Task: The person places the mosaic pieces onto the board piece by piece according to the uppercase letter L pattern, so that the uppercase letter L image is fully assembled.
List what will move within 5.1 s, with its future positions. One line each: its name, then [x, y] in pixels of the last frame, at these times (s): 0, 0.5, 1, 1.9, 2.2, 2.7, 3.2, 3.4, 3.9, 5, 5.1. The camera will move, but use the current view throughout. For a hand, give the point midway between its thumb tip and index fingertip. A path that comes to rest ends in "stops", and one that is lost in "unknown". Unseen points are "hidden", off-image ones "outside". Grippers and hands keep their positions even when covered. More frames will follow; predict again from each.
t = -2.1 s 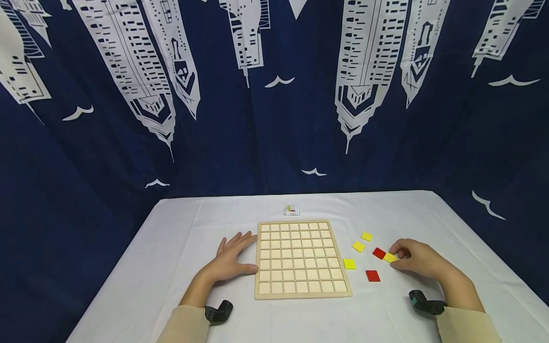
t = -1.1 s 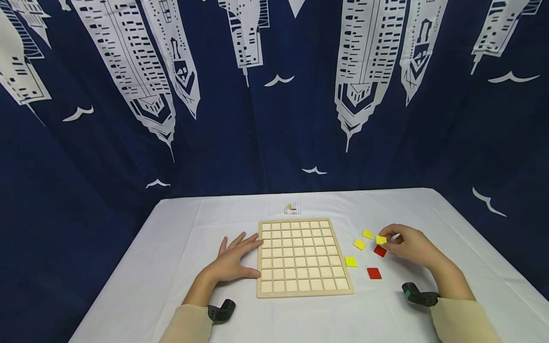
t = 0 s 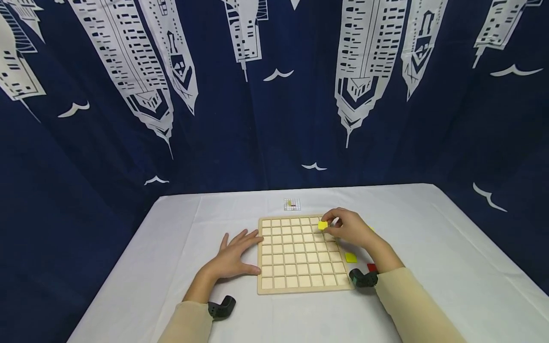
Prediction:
yellow square tile: [323, 225] [305, 223] [294, 225] [287, 229] stops
right hand: [330, 227] [313, 224] [301, 226] [294, 230] [293, 230] [294, 230] [295, 232] [298, 231] [320, 225] [368, 223] [370, 226]

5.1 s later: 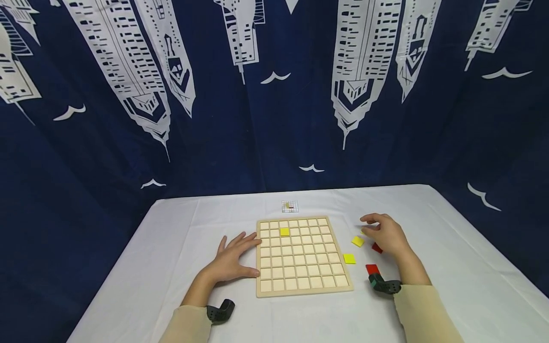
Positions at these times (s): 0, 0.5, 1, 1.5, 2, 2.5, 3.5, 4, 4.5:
yellow square tile: hidden [365, 230] [366, 231] [363, 228] [354, 223] [337, 219] [292, 234] [286, 239] [285, 240]
right hand: [368, 226] [373, 232] [372, 233] [370, 230] [360, 224] [343, 220] [300, 235] [294, 239] [292, 241]

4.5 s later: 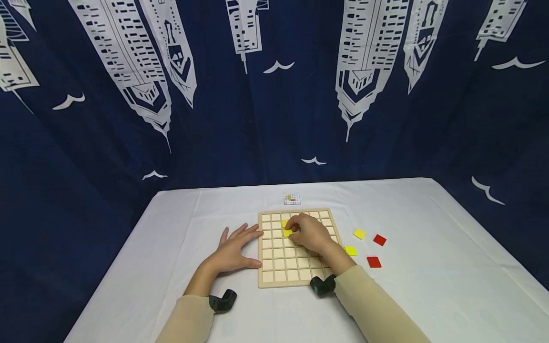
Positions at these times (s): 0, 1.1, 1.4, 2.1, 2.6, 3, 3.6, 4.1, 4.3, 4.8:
yellow square tile: [359, 233] [359, 233] [359, 233] [359, 233] [359, 233] [359, 233] [359, 234] [357, 234] [357, 233] [346, 229]
right hand: [294, 234] [296, 235] [302, 229] [331, 216] [351, 218] [360, 230] [365, 235] [365, 235] [364, 234] [351, 231]

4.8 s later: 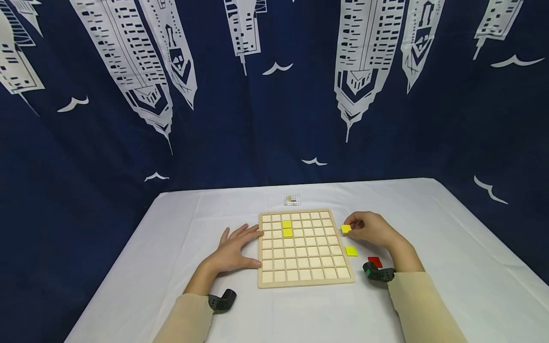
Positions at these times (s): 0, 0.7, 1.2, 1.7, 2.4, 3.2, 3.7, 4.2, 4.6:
yellow square tile: [346, 229] [321, 231] [304, 233] [296, 239] [290, 242] stops
right hand: [351, 231] [328, 231] [313, 235] [303, 240] [299, 243] [298, 244] [303, 237] [330, 232] [352, 239]

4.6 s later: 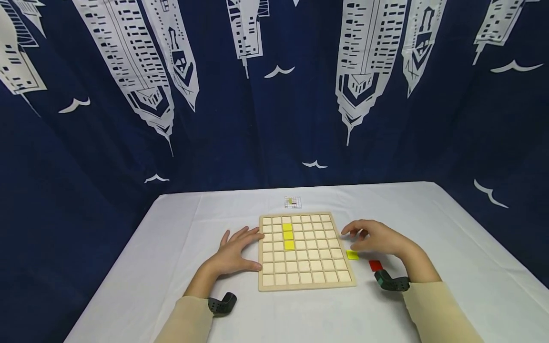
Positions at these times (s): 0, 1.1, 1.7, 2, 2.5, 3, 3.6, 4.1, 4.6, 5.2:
yellow square tile: [353, 255] [352, 254] [352, 252] [350, 249] [342, 246] [326, 242] [309, 247] [300, 252] [296, 254] [291, 255]
right hand: [353, 242] [358, 257] [358, 255] [355, 252] [347, 247] [334, 245] [314, 248] [308, 255] [305, 258] [300, 258]

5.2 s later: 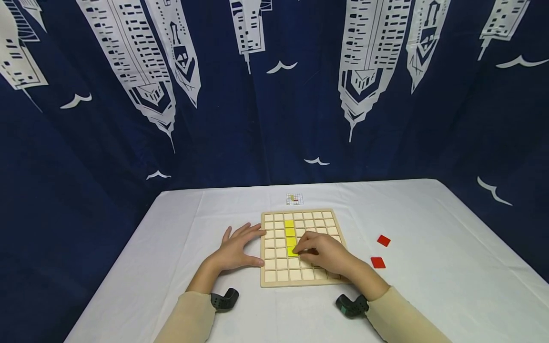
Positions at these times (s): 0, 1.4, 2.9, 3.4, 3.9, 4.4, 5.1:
red square tile: [383, 240] hidden [383, 240] [376, 234] [361, 232] [348, 230] [324, 234]
right hand: [302, 255] [343, 226] [389, 242] [382, 237] [366, 236] [354, 232] [330, 236]

